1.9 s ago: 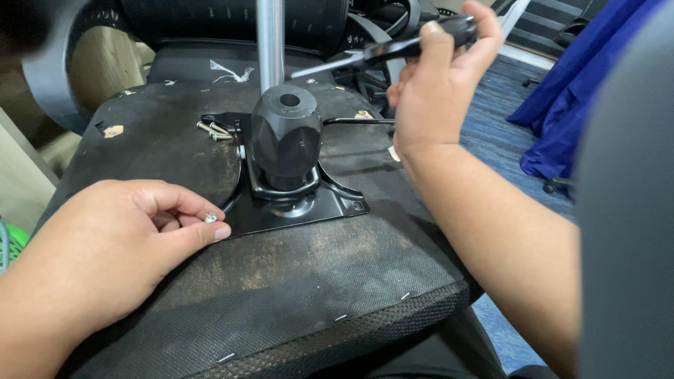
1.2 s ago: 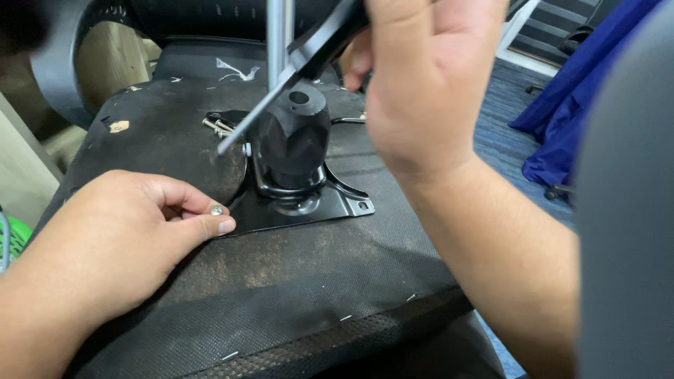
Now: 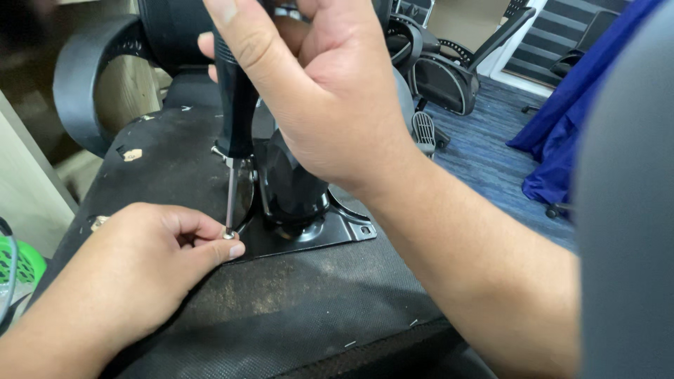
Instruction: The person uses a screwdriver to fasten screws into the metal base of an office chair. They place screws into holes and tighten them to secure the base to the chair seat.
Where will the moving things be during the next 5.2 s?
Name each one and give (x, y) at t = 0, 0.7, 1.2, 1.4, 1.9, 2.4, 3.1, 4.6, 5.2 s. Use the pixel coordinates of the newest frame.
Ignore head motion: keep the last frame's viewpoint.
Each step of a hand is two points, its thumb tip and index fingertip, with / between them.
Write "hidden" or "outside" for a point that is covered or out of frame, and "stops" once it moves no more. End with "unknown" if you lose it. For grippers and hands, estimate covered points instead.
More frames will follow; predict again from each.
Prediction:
black-handled screwdriver: (237, 111) (236, 99) (238, 120) (242, 122) (243, 122) (250, 124) (236, 129) (247, 135) (252, 137)
silver screw: (229, 236) (228, 233) (225, 237) (224, 235) (221, 234) (219, 228) stops
left hand: (237, 248)/(220, 257) (236, 247)/(222, 237) (231, 240)/(226, 233) (229, 240)/(224, 234) (224, 241)/(220, 235) (223, 237)/(218, 228) (223, 235)/(221, 223) (219, 237)/(216, 227) (223, 240)/(216, 232)
right hand: (237, 19)/(229, 18) (242, 18)/outside (231, 37)/outside (266, 43)/outside (236, 32)/outside (239, 23)/outside (227, 8)/outside (243, 17)/outside (239, 20)/outside

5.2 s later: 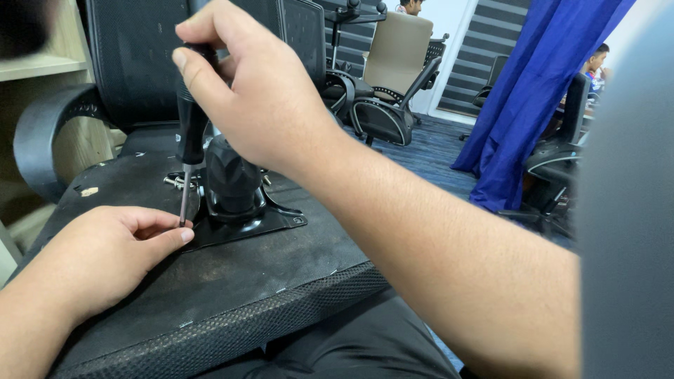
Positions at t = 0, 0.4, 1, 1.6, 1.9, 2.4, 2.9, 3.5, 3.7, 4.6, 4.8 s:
black-handled screwdriver: (193, 132) (186, 131) (182, 132) (186, 132) (186, 132) (181, 131) (194, 131) (198, 113) (195, 116) (196, 132) (191, 133)
left hand: (188, 239)/(182, 239) (187, 239)/(182, 236) (187, 240)/(181, 237) (185, 242)/(179, 239) (184, 248)/(180, 247) (188, 249)/(181, 248) (169, 239)/(185, 218) (186, 240)/(184, 245) stops
right hand: (175, 62)/(185, 41) (174, 57)/(180, 39) (153, 70)/(162, 42) (153, 67)/(169, 41) (165, 60)/(172, 31) (172, 68)/(178, 42) (177, 59)/(192, 36) (190, 47)/(204, 25) (191, 47)/(205, 26) (183, 59)/(198, 44) (175, 60)/(190, 43)

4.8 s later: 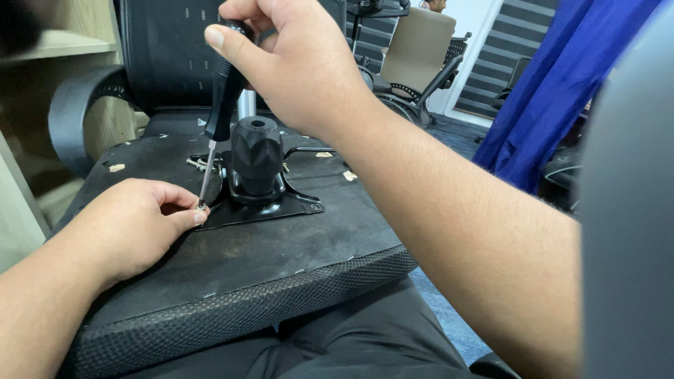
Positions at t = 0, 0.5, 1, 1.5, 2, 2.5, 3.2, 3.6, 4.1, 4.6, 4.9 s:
black-handled screwdriver: (221, 109) (210, 105) (206, 105) (208, 105) (210, 105) (212, 109) stops
left hand: (204, 218)/(200, 219) (205, 216)/(201, 214) (205, 218)/(204, 217) (207, 213)/(207, 213) (213, 214)/(213, 214) stops
right hand: (211, 36)/(225, 20) (195, 31)/(198, 2) (192, 32)/(193, 2) (203, 26)/outside (194, 30)/(201, 3) (195, 40)/(208, 19) (201, 37)/(205, 6) (200, 35)/outside (196, 39)/(205, 13) (197, 34)/(203, 17) (194, 32)/(198, 13)

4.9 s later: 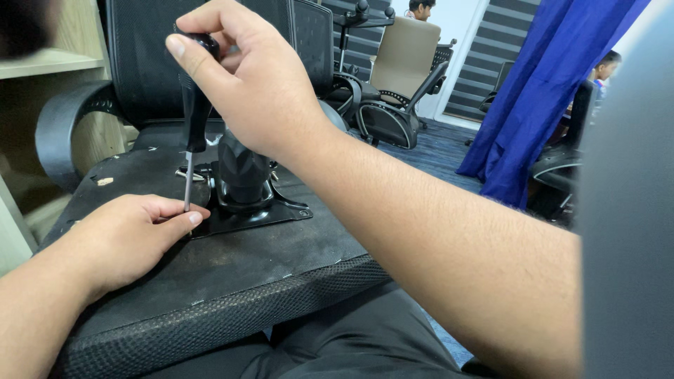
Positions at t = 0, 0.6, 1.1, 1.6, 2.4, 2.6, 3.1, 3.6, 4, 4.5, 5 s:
black-handled screwdriver: (195, 123) (189, 123) (189, 122) (188, 123) (187, 124) (190, 127) (198, 127) (188, 123) (184, 125) stops
right hand: (177, 49)/(181, 31) (175, 49)/(187, 32) (178, 45)/(184, 31) (163, 48)/(177, 29) (168, 44)/(173, 22) (171, 51)/(181, 34) (190, 68)/(199, 39) (180, 69)/(185, 27) (169, 62)/(170, 21) (165, 50)/(171, 24) (157, 64)/(164, 26)

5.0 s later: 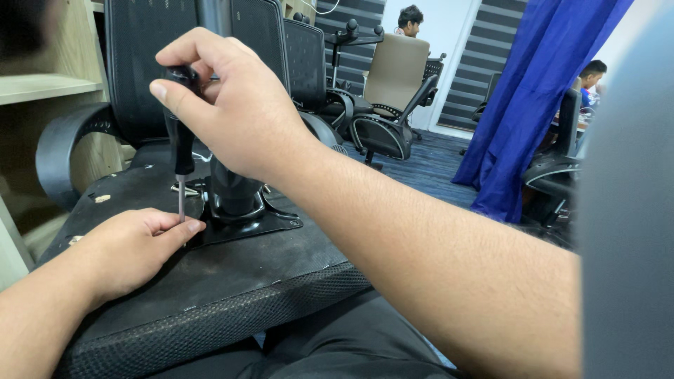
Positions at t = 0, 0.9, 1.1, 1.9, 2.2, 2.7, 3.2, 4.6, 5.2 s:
right hand: (161, 93)/(167, 60) (167, 90)/(188, 73) (175, 88)/(179, 61) (178, 95)/(188, 71) (180, 89)/(194, 67) (170, 93)/(185, 68) (177, 89)/(189, 66) (172, 88)/(176, 62) (168, 98)/(184, 74)

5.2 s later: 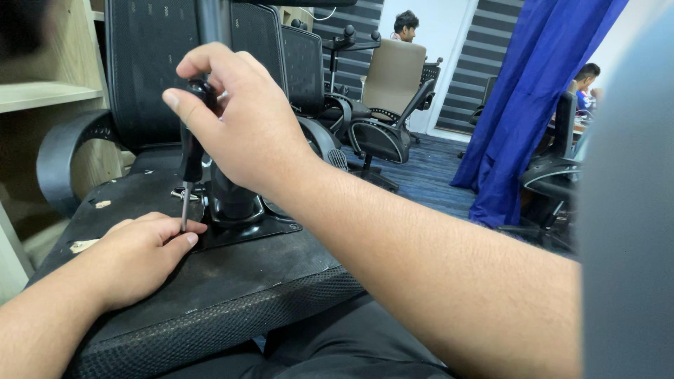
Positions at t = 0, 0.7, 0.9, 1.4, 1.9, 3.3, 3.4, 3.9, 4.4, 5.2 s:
black-handled screwdriver: (192, 155) (191, 152) (188, 154) (192, 151) (189, 153) (188, 155) (191, 156) (185, 149) (184, 156) (161, 156)
left hand: (198, 238)/(202, 231) (199, 237)/(201, 230) (205, 240)/(201, 231) (190, 241)/(175, 245) (190, 240)/(185, 240) (190, 241)/(180, 243) (191, 241)/(181, 242) (191, 172)/(155, 104) (196, 98)/(167, 82) (180, 71)/(170, 89)
right hand: (170, 100)/(185, 77) (182, 90)/(187, 71) (171, 87)/(186, 67) (182, 101)/(195, 67) (173, 105)/(188, 72) (172, 95)/(176, 63) (168, 98)/(185, 73) (176, 98)/(180, 59) (176, 89)/(177, 63) (267, 169)/(280, 143)

